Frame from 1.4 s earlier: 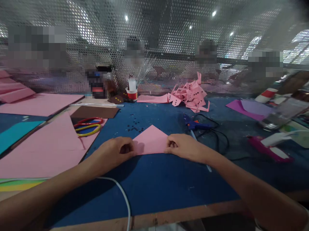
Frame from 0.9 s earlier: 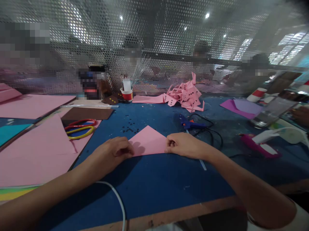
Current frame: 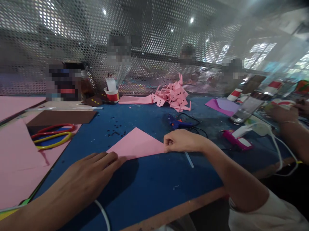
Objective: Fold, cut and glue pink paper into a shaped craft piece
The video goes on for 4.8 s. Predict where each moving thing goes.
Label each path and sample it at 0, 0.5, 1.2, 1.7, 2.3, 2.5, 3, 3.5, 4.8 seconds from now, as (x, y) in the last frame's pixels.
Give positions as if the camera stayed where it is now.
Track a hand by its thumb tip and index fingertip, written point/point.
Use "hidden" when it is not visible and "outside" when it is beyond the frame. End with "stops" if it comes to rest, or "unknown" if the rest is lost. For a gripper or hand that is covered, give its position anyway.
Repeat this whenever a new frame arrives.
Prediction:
left hand: (108, 167)/(126, 163) (106, 167)/(133, 158) (107, 166)/(134, 156) (109, 167)/(135, 156) (111, 166)/(135, 156) (113, 166)/(135, 157) (117, 163)/(133, 157) (121, 162)/(126, 161) (121, 161)/(123, 164)
right hand: (165, 152)/(169, 149) (167, 152)/(170, 150) (170, 151)/(173, 150) (171, 151)/(175, 151) (169, 143)/(170, 139) (150, 155)/(151, 154) (146, 156)/(148, 156) (147, 156)/(148, 157) (148, 155)/(148, 156)

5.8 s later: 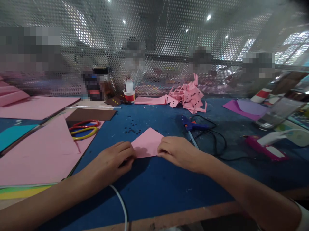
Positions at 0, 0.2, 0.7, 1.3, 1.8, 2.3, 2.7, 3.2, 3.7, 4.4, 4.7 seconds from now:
left hand: (132, 156)/(135, 160) (132, 156)/(134, 161) (130, 157)/(131, 161) (126, 157)/(130, 161) (124, 157)/(130, 161) (132, 156)/(130, 160) (133, 155)/(131, 159) (132, 153)/(130, 155) (129, 155)/(127, 157) (123, 157)/(122, 159) (125, 157)/(123, 158)

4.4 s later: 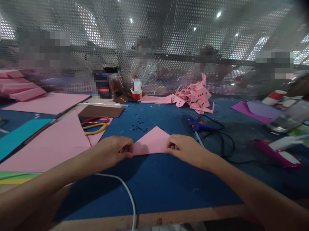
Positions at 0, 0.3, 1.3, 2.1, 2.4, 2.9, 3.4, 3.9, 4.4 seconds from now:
right hand: (167, 151)/(169, 151) (168, 150)/(169, 151) (182, 151)/(181, 150) (186, 149)/(186, 150) (188, 149)/(188, 150) stops

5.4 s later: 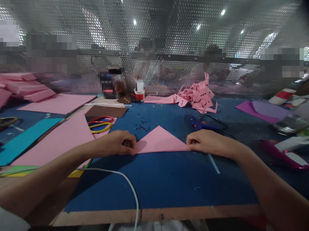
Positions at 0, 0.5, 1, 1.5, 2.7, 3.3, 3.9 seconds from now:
left hand: (135, 152)/(133, 151) (131, 153)/(130, 151) (134, 153)/(136, 152) (155, 149)/(150, 151) (156, 149)/(153, 150) (156, 148)/(159, 149) (156, 149)/(161, 149)

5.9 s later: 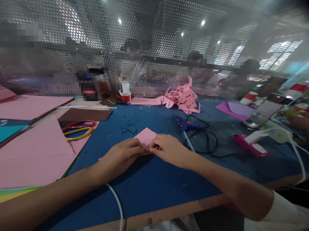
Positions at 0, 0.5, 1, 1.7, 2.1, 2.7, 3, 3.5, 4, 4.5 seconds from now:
left hand: (142, 153)/(149, 153) (142, 153)/(148, 154) (142, 153)/(149, 154) (139, 157)/(149, 155) (137, 158)/(152, 154) stops
right hand: (151, 149)/(152, 150) (153, 150)/(153, 153) (152, 151)/(152, 150) (157, 151)/(156, 151) (162, 150)/(160, 151) (170, 149)/(168, 150) (173, 148)/(171, 150) (178, 147)/(177, 148) (181, 146)/(179, 148) (182, 147)/(180, 149)

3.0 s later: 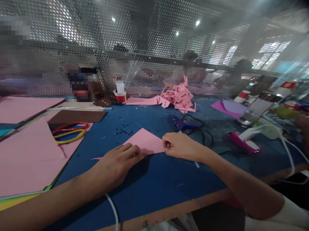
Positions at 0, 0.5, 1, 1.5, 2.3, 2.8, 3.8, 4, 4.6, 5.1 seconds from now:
right hand: (169, 148)/(167, 150) (174, 146)/(173, 148) (177, 146)/(175, 148) (178, 146)/(176, 148) (178, 147)/(177, 149) (178, 147)/(177, 149) (179, 146)/(178, 149) (179, 146)/(178, 149) (180, 146)/(180, 148) (181, 146)/(181, 148)

